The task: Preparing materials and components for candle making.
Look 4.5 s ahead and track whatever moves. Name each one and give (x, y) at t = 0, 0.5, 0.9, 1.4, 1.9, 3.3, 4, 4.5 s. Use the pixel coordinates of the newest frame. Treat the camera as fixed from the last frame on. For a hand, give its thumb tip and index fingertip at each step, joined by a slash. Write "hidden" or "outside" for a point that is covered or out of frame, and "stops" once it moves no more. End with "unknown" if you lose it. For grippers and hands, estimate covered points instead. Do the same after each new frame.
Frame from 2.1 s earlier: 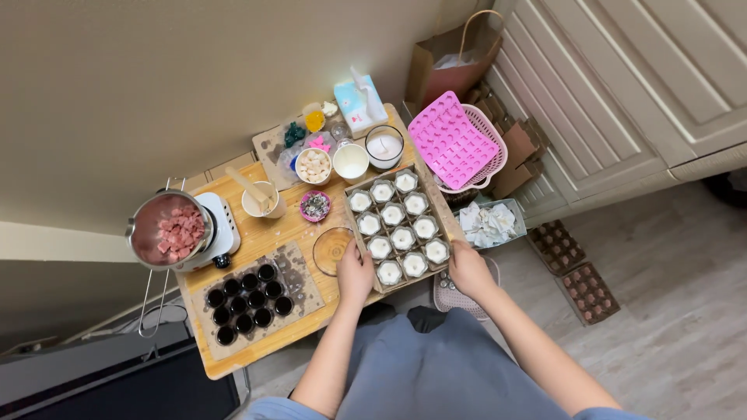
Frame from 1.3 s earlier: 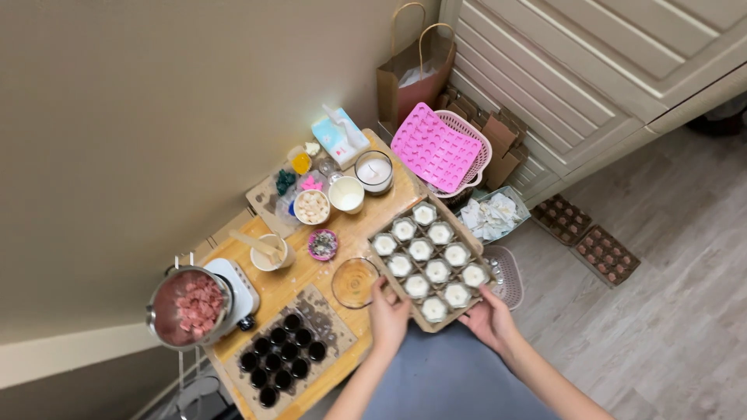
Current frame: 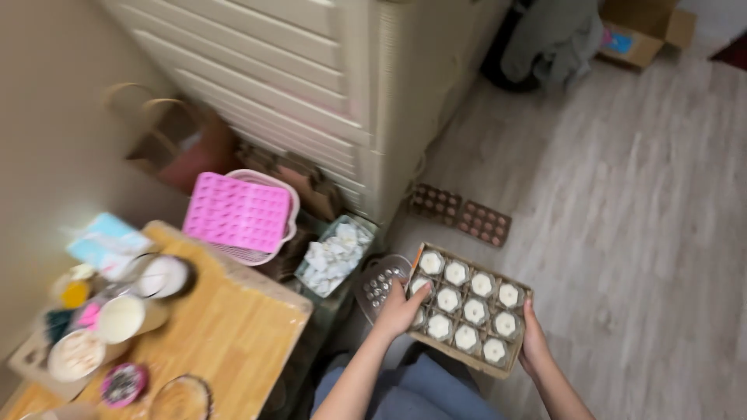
cardboard tray of white candles: (466, 309) (477, 253) (461, 228) (442, 235) (437, 239) stops
pale pink basket with foil cups: (384, 289) (384, 289) (384, 289) (384, 289) (384, 289) (390, 264) (415, 251) (437, 264)
left hand: (428, 286)/(409, 281) (454, 232)/(440, 232) (443, 211)/(429, 216) (429, 220)/(417, 225) (427, 228)/(412, 227) (392, 238)/(385, 232) (404, 228)/(402, 216) (398, 252)/(388, 235)
right hand: (528, 303)/(503, 300) (521, 255)/(505, 256) (492, 230)/(483, 234) (468, 240)/(465, 241) (458, 246)/(457, 245) (413, 278)/(411, 277) (449, 267)/(447, 266) (490, 277)/(488, 276)

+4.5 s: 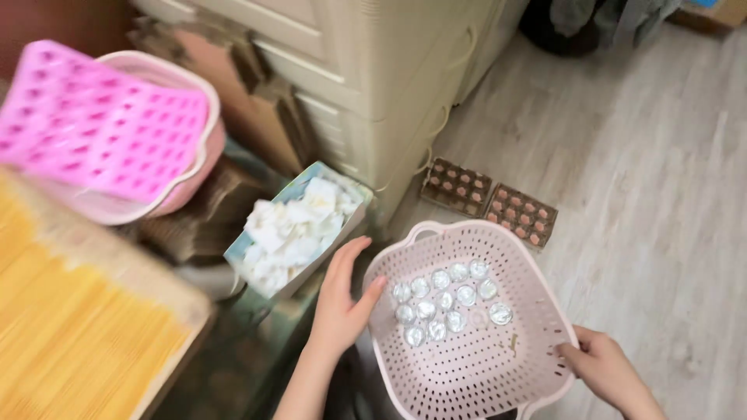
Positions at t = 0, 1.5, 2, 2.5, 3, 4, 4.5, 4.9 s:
pale pink basket with foil cups: (469, 321) outside outside outside outside stops
left hand: (383, 281)/(367, 242) outside outside outside unknown
right hand: (562, 341)/(556, 335) (282, 186)/(278, 182) (254, 156)/(257, 161) (227, 153)/(240, 162) unknown

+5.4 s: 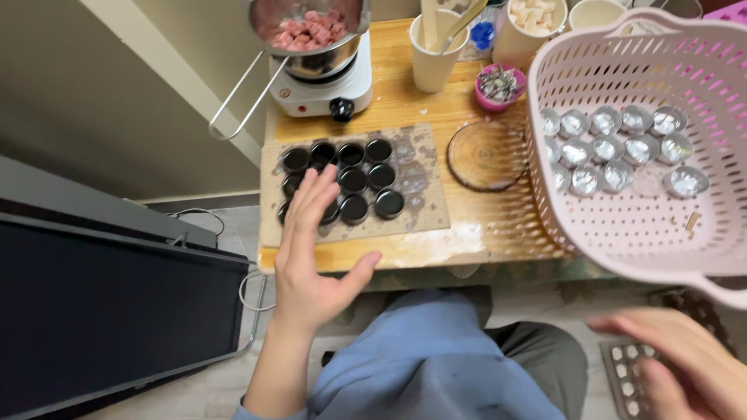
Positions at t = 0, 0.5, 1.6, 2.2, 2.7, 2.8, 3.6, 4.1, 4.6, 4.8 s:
pink silicone cup of wicks: (500, 86) (500, 86) (511, 104) (476, 108) (415, 117) (397, 133) (351, 162) (343, 169) (365, 151) (346, 167)
candle wick with metal tab: hidden hidden hidden hidden hidden hidden hidden (394, 40) (393, 99) (384, 125)
left hand: (375, 248)/(331, 185) (515, 109)/(491, 92) (518, 122)/(488, 96) (489, 130)/(446, 102) (461, 142)/(403, 73) (444, 154)/(388, 93) (390, 192)/(356, 125) (399, 198)/(353, 136) (392, 190)/(386, 109) (368, 205)/(369, 131)
right hand: (643, 357)/(625, 317) outside outside (695, 103)/(659, 101) (450, 107)/(429, 80) (434, 98)/(416, 69) (326, 100)/(317, 81) (424, 43)/(425, 30) (421, 94)/(412, 90) (410, 123)/(402, 123)

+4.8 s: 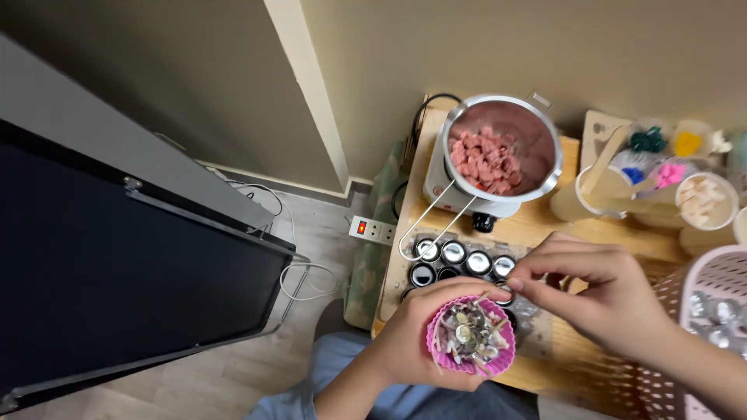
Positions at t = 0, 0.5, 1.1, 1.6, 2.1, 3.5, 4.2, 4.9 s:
pink silicone cup of wicks: (470, 336) (441, 362) (379, 335) (367, 326) (363, 324) (389, 341) (399, 350) (376, 345)
candle wick with metal tab: (502, 283) (466, 324) (435, 270) (416, 241) (415, 240) (387, 264) stops
candle wick with metal tab: hidden hidden hidden hidden hidden hidden (376, 345) (423, 253)
left hand: (486, 381)/(496, 302) (449, 405)/(463, 330) (399, 377)/(400, 311) (388, 359)/(380, 303) (384, 355)/(377, 300) (406, 381)/(403, 316) (416, 392)/(416, 326) (396, 383)/(393, 316)
right hand: (527, 288)/(516, 281) (500, 319)/(489, 312) (458, 261)/(461, 250) (435, 234)/(439, 228) (433, 238)/(437, 230) (420, 299)/(418, 283) (426, 320)/(423, 310) (447, 237)/(452, 228)

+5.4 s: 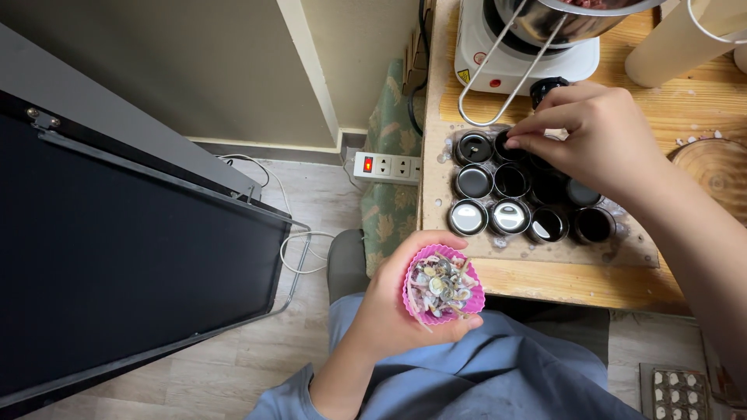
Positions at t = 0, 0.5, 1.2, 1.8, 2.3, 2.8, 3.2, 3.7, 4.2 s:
pink silicone cup of wicks: (442, 286) (442, 286) (465, 282) (496, 275) (502, 282) (501, 290) (510, 290) stops
left hand: (478, 329)/(458, 247) (478, 328)/(458, 246) (498, 328)/(477, 229) (531, 322)/(489, 195) (536, 329)/(497, 198) (534, 340)/(499, 209) (540, 340)/(509, 209) (540, 334)/(526, 222) (542, 331)/(523, 272)
right hand: (512, 145)/(518, 132) (511, 147)/(516, 135) (526, 168)/(532, 150) (513, 261)/(503, 237) (516, 262)/(507, 241) (523, 294)/(514, 268) (529, 312)/(519, 270) (537, 308)/(539, 280) (540, 310)/(542, 285)

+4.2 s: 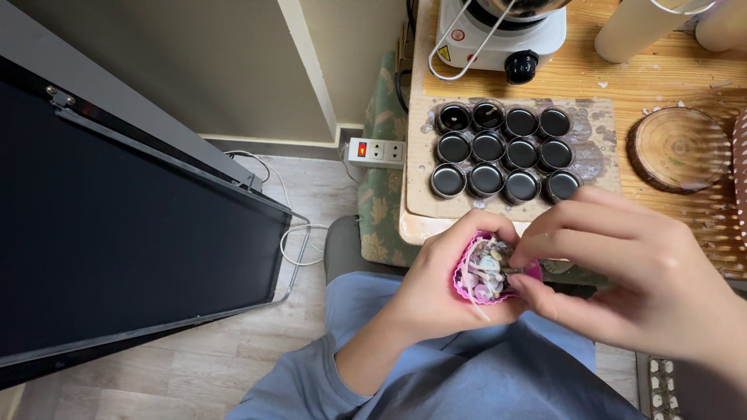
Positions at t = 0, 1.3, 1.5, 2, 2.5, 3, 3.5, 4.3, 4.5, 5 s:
pink silicone cup of wicks: (495, 268) (497, 267) (494, 270) (485, 268) (490, 278) (493, 280) (491, 277) (492, 286) (491, 285) (484, 278)
candle wick with metal tab: (509, 270) (514, 256) (506, 249) (506, 243) (518, 252) (537, 241) (525, 233) (528, 242) (529, 242) (539, 225)
left hand: (528, 306)/(509, 250) (534, 310)/(522, 250) (522, 283)/(518, 251) (504, 258)/(502, 251) (512, 267)/(509, 262) (506, 260)/(511, 256) (505, 252)/(516, 245) (514, 260)/(521, 250) stops
right hand: (524, 284)/(525, 259) (550, 255)/(537, 241) (544, 255)/(531, 237) (530, 259)/(532, 238) (535, 281)/(544, 266) (561, 259)/(549, 253) (528, 255)/(522, 245) (535, 254)/(535, 213) (533, 252)/(536, 221) (580, 225)/(581, 208)

